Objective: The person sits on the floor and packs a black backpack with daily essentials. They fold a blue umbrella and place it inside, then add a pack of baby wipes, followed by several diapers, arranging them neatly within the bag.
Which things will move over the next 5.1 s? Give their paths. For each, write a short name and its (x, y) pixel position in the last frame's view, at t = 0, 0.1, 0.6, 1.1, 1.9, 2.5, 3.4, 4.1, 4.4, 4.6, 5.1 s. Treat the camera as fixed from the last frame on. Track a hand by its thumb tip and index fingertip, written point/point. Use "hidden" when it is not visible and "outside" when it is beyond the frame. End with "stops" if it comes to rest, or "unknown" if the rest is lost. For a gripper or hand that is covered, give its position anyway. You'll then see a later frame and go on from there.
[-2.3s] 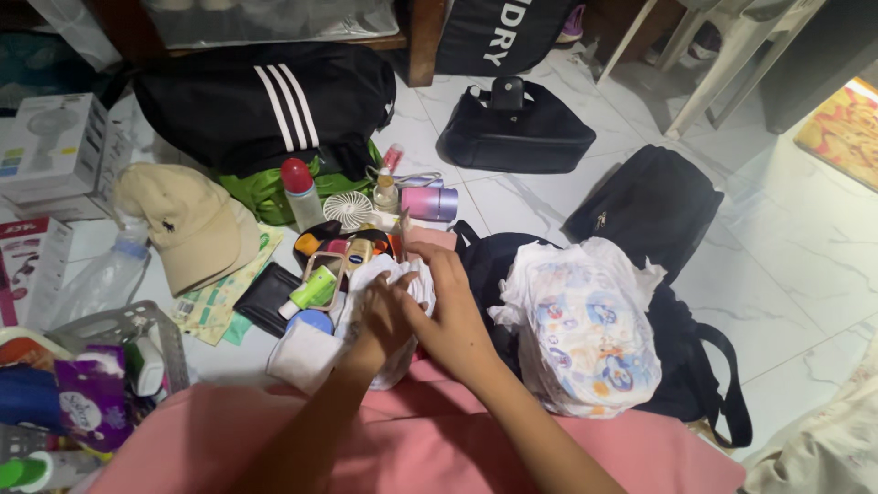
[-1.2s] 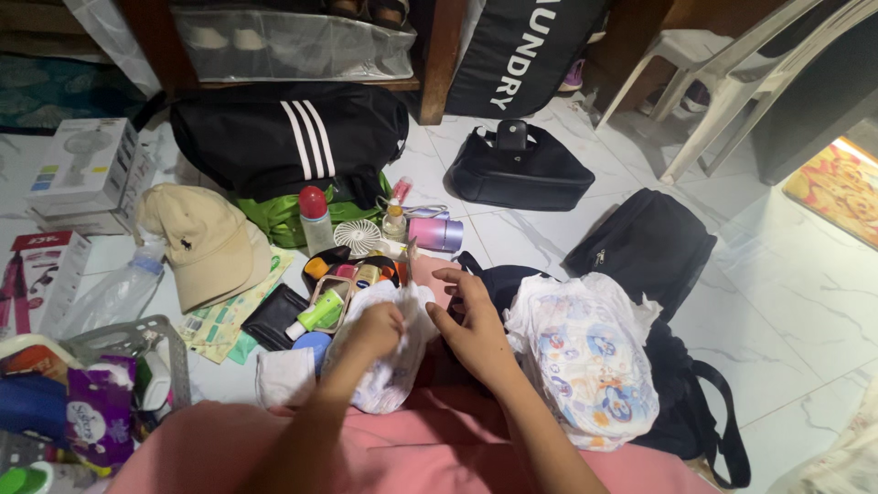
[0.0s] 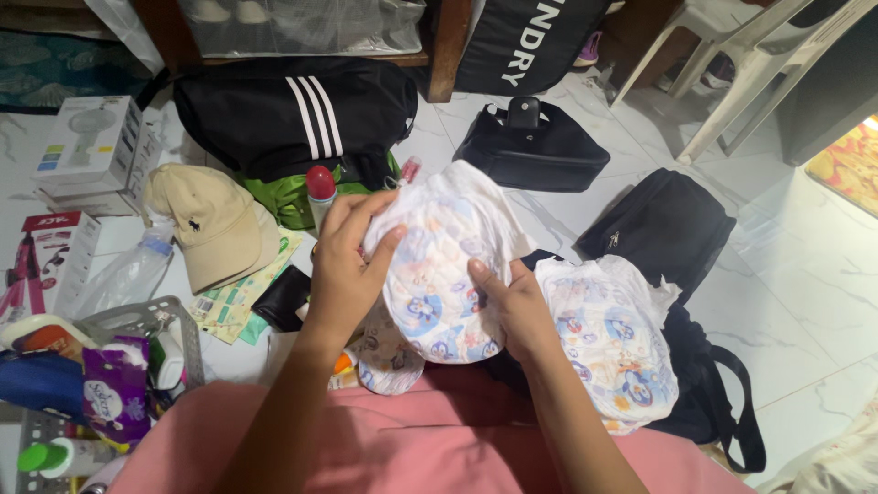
white printed diaper: (446, 268) (444, 271) (438, 276) (440, 284) (446, 287) (459, 331) (419, 246) (405, 258) (392, 257) (424, 259) (410, 268)
left hand: (400, 228)/(394, 189) (401, 234)/(395, 198) (399, 238)/(387, 218) (411, 256)/(386, 246) (436, 279)/(438, 261) (451, 300)/(469, 295) (419, 300)/(431, 255) (321, 211)/(390, 211) (298, 200)/(397, 202) (337, 214)/(424, 212) (319, 203)/(416, 210)
right hand: (478, 263)/(471, 254) (471, 266)/(465, 263) (460, 277)/(456, 276) (462, 282)/(457, 270) (469, 290)/(465, 265) (487, 278)/(479, 261) (461, 295)/(472, 265) (441, 322)/(447, 303) (442, 325)/(449, 296) (434, 328)/(437, 284) (433, 349)/(432, 334)

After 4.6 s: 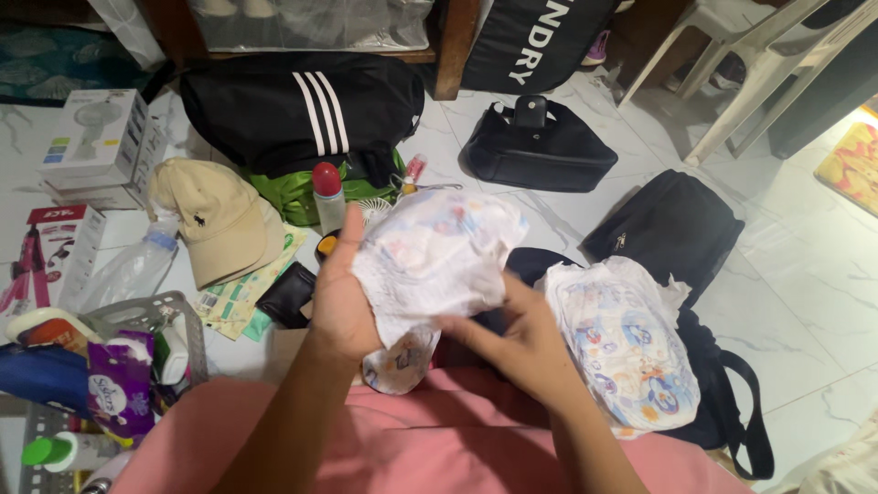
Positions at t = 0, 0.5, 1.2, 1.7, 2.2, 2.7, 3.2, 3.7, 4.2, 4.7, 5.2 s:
white printed diaper: (436, 257) (421, 266) (440, 227) (471, 229) (430, 256) (435, 277) (442, 281) (424, 304) (489, 248) (480, 235) (618, 210)
left hand: (349, 210)/(437, 210) (331, 199)/(428, 207) (358, 220)/(414, 205) (393, 234)/(441, 226) (365, 239)/(405, 229) (431, 266)/(440, 250) (463, 327)/(453, 259) (410, 274)/(446, 274) (447, 258)/(451, 236) (458, 265)/(459, 238) (558, 241)/(556, 212)
right hand: (445, 327)/(448, 282) (444, 348)/(442, 333) (545, 290)/(514, 237) (622, 261)/(557, 235) (531, 265)/(544, 230) (480, 317)/(484, 272) (468, 304)/(465, 274) (464, 336)/(463, 324) (548, 252)/(533, 234) (512, 269)/(510, 242) (682, 226)/(690, 187)

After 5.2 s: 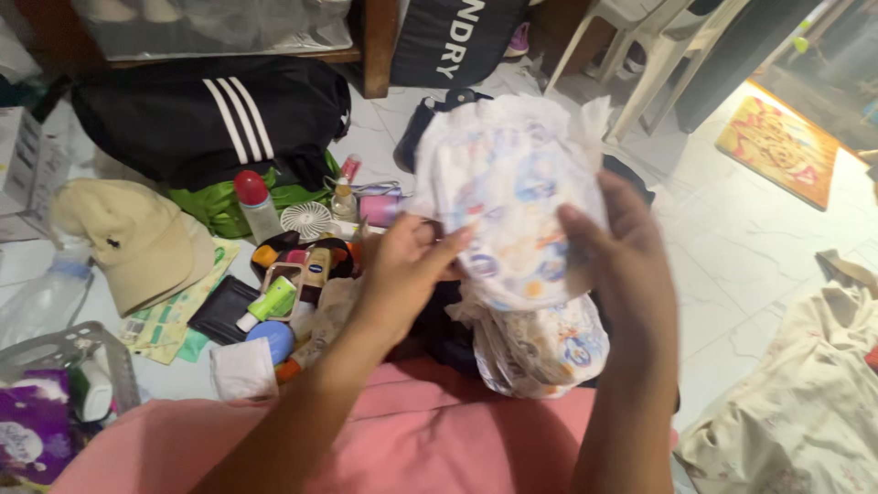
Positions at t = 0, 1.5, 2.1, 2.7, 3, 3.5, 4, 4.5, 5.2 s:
white printed diaper: (512, 203) (543, 326) stops
white printed diaper: (333, 313) (350, 317) (372, 265) (372, 289) (385, 295) (419, 310) (407, 320) (398, 303) (379, 310)
left hand: (465, 238)/(463, 210) (364, 327)/(364, 308) (329, 276)/(328, 239) (320, 282)/(314, 290) (337, 286)/(329, 292) (374, 303)/(388, 302) (377, 321)/(393, 300) (379, 346)/(379, 314) (376, 372)/(384, 346)
right hand: (570, 213)/(577, 177) (591, 280)/(611, 259) (419, 272)/(442, 216) (416, 286)/(421, 266) (433, 275)/(441, 268) (460, 266)/(474, 274) (459, 277)/(474, 271) (432, 294)/(424, 263) (395, 345)/(390, 328)

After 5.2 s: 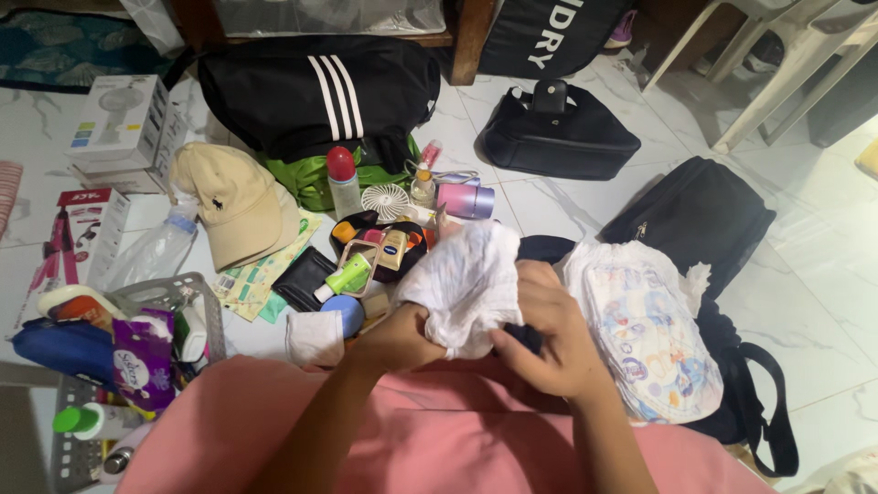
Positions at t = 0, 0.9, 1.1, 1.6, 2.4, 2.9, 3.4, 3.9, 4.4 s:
white printed diaper: (464, 288) (457, 307) (453, 304) (439, 292) (452, 291) (451, 306) (455, 307) (450, 302) (477, 304)
left hand: (452, 350)/(461, 325) (444, 351)/(449, 326) (442, 346)/(445, 322) (439, 348)/(444, 325) (433, 331)/(439, 305) (448, 331)/(456, 301) (434, 332)/(443, 300) (391, 240)/(451, 258) (444, 287)/(474, 300)
right hand: (494, 329)/(490, 311) (463, 383)/(464, 326) (481, 390)/(487, 366) (474, 330)/(465, 309) (481, 332)/(492, 319) (477, 348)/(465, 325) (519, 336)/(500, 320) (484, 357)/(478, 350) (501, 320)/(484, 314)

